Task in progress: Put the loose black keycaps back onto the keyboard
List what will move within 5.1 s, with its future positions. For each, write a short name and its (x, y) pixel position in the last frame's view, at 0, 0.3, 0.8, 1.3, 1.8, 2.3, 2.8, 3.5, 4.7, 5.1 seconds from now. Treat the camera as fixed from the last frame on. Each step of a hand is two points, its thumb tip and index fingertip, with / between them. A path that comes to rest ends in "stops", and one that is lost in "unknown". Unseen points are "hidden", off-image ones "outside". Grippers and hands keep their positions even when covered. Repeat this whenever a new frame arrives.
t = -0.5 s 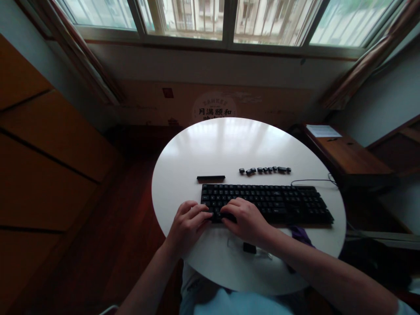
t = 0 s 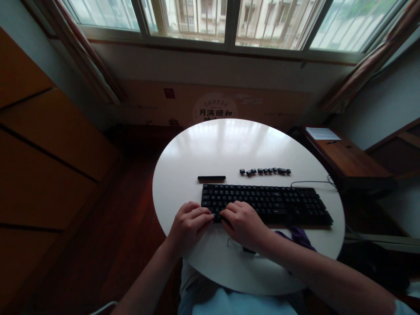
long black spacebar keycap: (211, 179) (211, 179) (211, 179) (211, 179) (211, 179) (211, 179) (211, 179) (211, 179) (221, 185) (244, 211)
left hand: (210, 219)/(213, 219) (210, 219)/(213, 219) (210, 219)/(213, 220) (210, 219)/(214, 219) (210, 219)/(213, 219) (210, 219)/(214, 219) (181, 212)/(191, 211) (208, 231)/(218, 218) (205, 202)/(205, 194) (216, 211)/(220, 205)
right hand: (224, 219)/(223, 220) (224, 220)/(225, 223) (224, 220)/(226, 222) (225, 220)/(226, 222) (224, 220)/(225, 221) (224, 220)/(226, 223) (226, 218)/(224, 219) (223, 220)/(227, 224) (236, 186)/(232, 183) (264, 216)/(259, 213)

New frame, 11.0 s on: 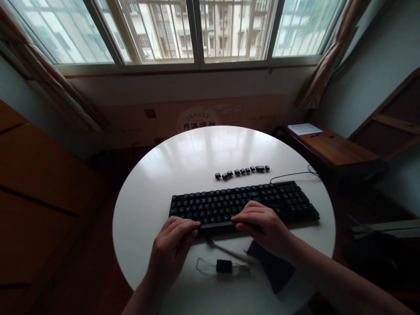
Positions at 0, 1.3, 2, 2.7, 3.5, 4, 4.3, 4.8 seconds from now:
small black keycap: (218, 176) (218, 176) (218, 176) (218, 176) (218, 176) (213, 173) (242, 220) (241, 223)
left hand: (193, 228)/(198, 225) (198, 234)/(203, 228) (197, 232)/(202, 231) (196, 232)/(201, 232) (186, 234)/(198, 231) (165, 230)/(174, 227) (145, 227)/(150, 227) (149, 226)/(151, 224)
right hand: (238, 226)/(231, 222) (236, 229)/(233, 230) (235, 227)/(231, 231) (234, 228)/(229, 231) (222, 172)/(218, 169) (215, 176)/(213, 175) (240, 225)/(239, 224) (241, 227)/(240, 229)

